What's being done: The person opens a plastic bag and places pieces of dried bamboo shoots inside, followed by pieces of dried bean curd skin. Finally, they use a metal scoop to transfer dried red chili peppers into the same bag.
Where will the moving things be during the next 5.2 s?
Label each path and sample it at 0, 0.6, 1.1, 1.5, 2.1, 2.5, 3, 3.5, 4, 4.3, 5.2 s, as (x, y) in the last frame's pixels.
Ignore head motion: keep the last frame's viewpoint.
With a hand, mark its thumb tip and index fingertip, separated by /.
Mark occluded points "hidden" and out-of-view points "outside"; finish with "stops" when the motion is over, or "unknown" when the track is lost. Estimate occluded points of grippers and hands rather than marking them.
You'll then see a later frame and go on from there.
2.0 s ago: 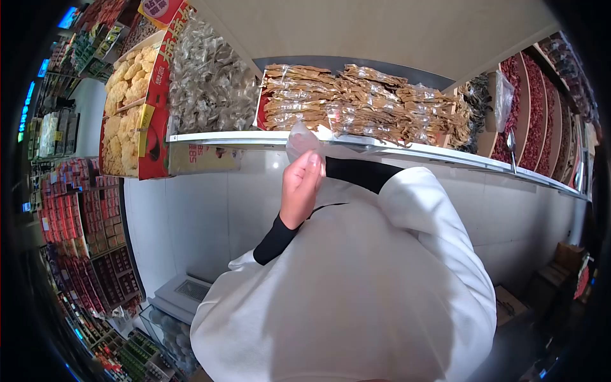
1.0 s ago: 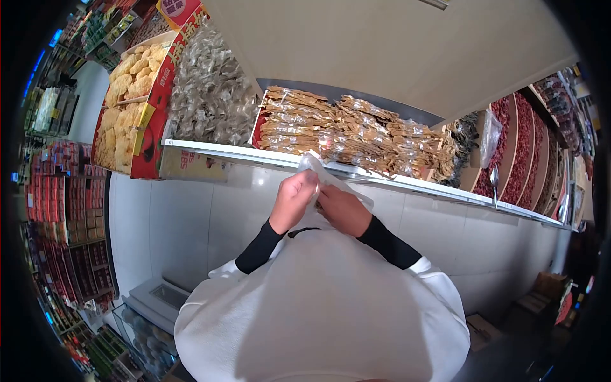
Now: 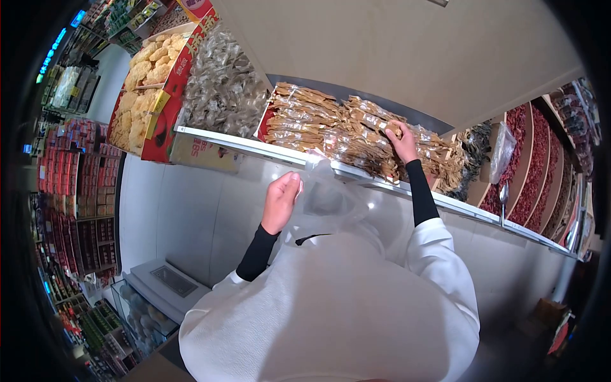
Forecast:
clear plastic bag: (327, 196) (357, 187) (335, 192) (274, 196) (199, 184) (186, 137) (186, 113) (169, 97) (177, 93) (185, 95) (172, 92)
left hand: (296, 174)/(298, 193) (326, 169)/(330, 187) (312, 177)/(317, 192) (247, 191)/(252, 196) (187, 173)/(191, 174) (174, 150)/(174, 149) (166, 111)/(169, 112) (153, 92)/(147, 103) (162, 95)/(167, 84) (171, 81)/(173, 83) (161, 81)/(166, 79)
right hand: (387, 132)/(391, 123) (394, 164)/(390, 163) (358, 187)/(363, 176) (265, 192)/(266, 186) (207, 180)/(208, 177) (206, 117)/(203, 119) (185, 125)/(189, 125) (202, 85)/(197, 85) (202, 83)/(197, 86) (213, 88)/(213, 90) (215, 95)/(221, 91)

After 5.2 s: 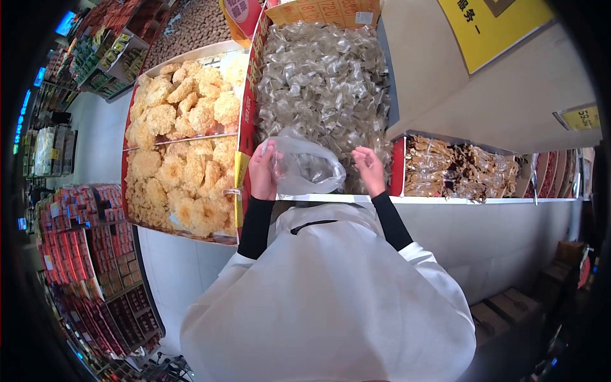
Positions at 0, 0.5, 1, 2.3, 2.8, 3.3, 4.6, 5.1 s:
clear plastic bag: (305, 165) (309, 166) (305, 163) (310, 152) (307, 156) (300, 160) stops
handful of translucent gray dried sheets: hidden (355, 111) (347, 105) (322, 153) hidden hidden hidden hidden
handful of translucent gray dried sheets: hidden hidden hidden hidden hidden (329, 125) (320, 157) hidden
left hand: (271, 146)/(276, 141) (282, 148)/(285, 143) (280, 146)/(284, 142) (301, 137)/(303, 128) (283, 143)/(285, 131) (279, 151)/(279, 138) (294, 146)/(298, 132) (280, 149)/(283, 134)
right hand: (356, 158)/(357, 151) (343, 112)/(365, 106) (337, 111)/(360, 95) (330, 146)/(322, 141) (346, 139)/(340, 135) (326, 140)/(324, 120) (316, 164)/(309, 149) (333, 141)/(332, 122)

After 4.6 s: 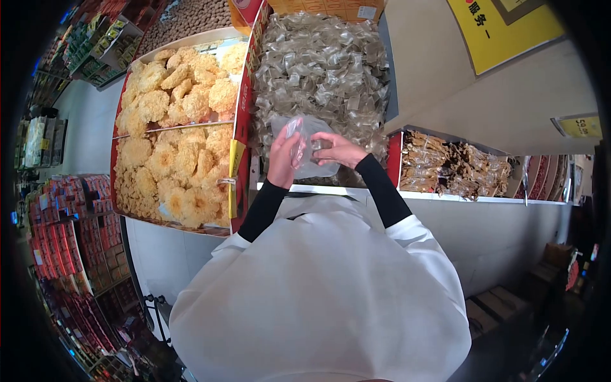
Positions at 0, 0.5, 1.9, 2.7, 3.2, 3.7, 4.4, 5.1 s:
handful of translucent gray dried sheets: hidden hidden (362, 104) (306, 152) hidden hidden hidden hidden
left hand: (295, 135)/(299, 121) (281, 138)/(284, 123) (296, 129)/(298, 117) (281, 130)/(289, 116) (278, 134)/(287, 121) (274, 138)/(283, 125) (273, 137)/(283, 125) (274, 133)/(285, 121)
right hand: (316, 155)/(308, 139) (333, 132)/(332, 113) (364, 98)/(366, 93) (307, 148)/(303, 140) (357, 110)/(357, 107) (354, 93)/(345, 104) (341, 78)/(336, 93) (345, 98)/(344, 99)

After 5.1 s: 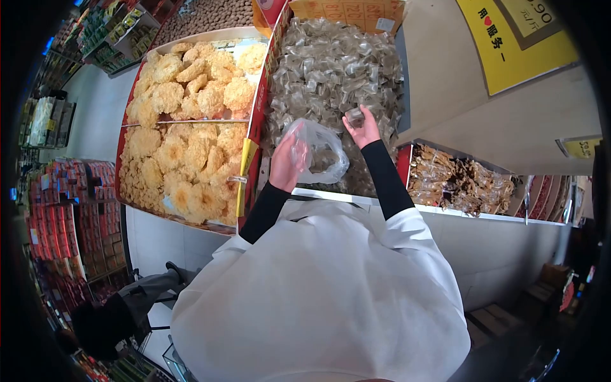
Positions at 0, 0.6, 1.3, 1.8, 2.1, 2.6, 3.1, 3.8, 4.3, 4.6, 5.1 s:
clear plastic bag: (317, 153) (307, 149) (302, 147) (304, 143) (305, 144) (307, 148) (307, 149) (308, 149) (309, 143) stops
handful of translucent gray dried sheets: (354, 117) (333, 134) (309, 140) hidden hidden hidden hidden hidden hidden hidden hidden
handful of translucent gray dried sheets: hidden hidden hidden hidden hidden (342, 117) (340, 119) (349, 111) (352, 111) (312, 138) hidden
left hand: (292, 135)/(303, 125) (284, 123)/(294, 114) (276, 127)/(292, 119) (275, 122)/(290, 114) (273, 124)/(288, 116) (275, 131)/(290, 123) (278, 132)/(294, 125) (279, 132)/(294, 124) (281, 113)/(295, 107) stops
right hand: (360, 107)/(359, 108) (330, 140)/(325, 130) (302, 148)/(300, 136) (320, 146)/(312, 134) (343, 134)/(351, 116) (332, 129)/(350, 106) (332, 127)/(344, 105) (342, 114)/(344, 97) (345, 114)/(348, 94) (307, 144)/(301, 125) (331, 139)/(337, 130)

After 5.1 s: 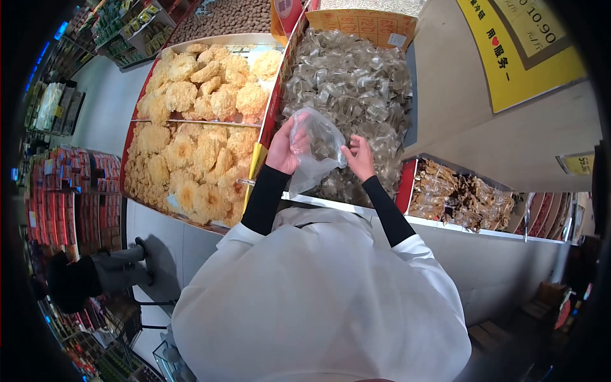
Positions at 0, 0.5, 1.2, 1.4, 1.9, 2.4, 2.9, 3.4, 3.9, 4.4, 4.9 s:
clear plastic bag: (316, 150) (324, 134) (339, 130) (341, 128) (342, 124) (342, 125) (337, 126) (337, 126) (338, 120) (330, 123) (328, 131)
handful of translucent gray dried sheets: hidden hidden hidden hidden (379, 60) (377, 65) (389, 70) (391, 74) (375, 97) (341, 108) hidden
left hand: (292, 118)/(307, 115) (279, 100)/(300, 92) (305, 113)/(320, 104) (305, 117)/(320, 107) (310, 117)/(325, 108) (315, 118)/(330, 110) (313, 114)/(329, 106) (311, 101)/(323, 92) (319, 77)/(328, 77) (320, 94)/(334, 89) (286, 111)/(298, 98)
right hand: (340, 149)/(346, 141) (368, 132)/(366, 132) (378, 107)/(380, 104) (384, 89)/(395, 81) (367, 68)/(380, 52) (372, 73)/(377, 64) (384, 74)/(388, 67) (387, 74)/(388, 68) (376, 95)/(374, 86) (339, 98)/(334, 99) (349, 134)/(351, 120)

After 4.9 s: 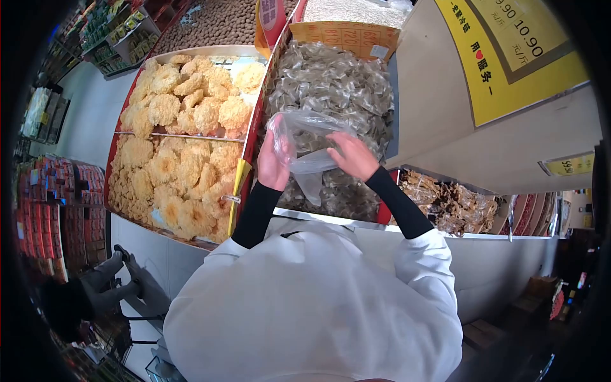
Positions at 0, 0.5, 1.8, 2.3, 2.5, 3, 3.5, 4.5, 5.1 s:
clear plastic bag: (311, 148) (316, 153) (351, 192) (339, 170) (336, 177) (362, 171) (363, 171) (337, 157) (337, 157)
left hand: (271, 129)/(282, 116) (282, 127)/(295, 120) (377, 178)/(388, 179) (368, 113)/(377, 108) (319, 125)/(322, 114) (346, 208)/(343, 172) (337, 176)/(341, 162) (289, 193)/(291, 186) (294, 187)/(291, 186)
right hand: (332, 150)/(334, 136) (348, 151)/(341, 151) (365, 205)/(379, 164) (341, 173)/(323, 176) (356, 170)/(337, 169) (368, 175)/(356, 162) (360, 181)/(368, 167) (354, 207)/(352, 204) (363, 201)/(357, 205)

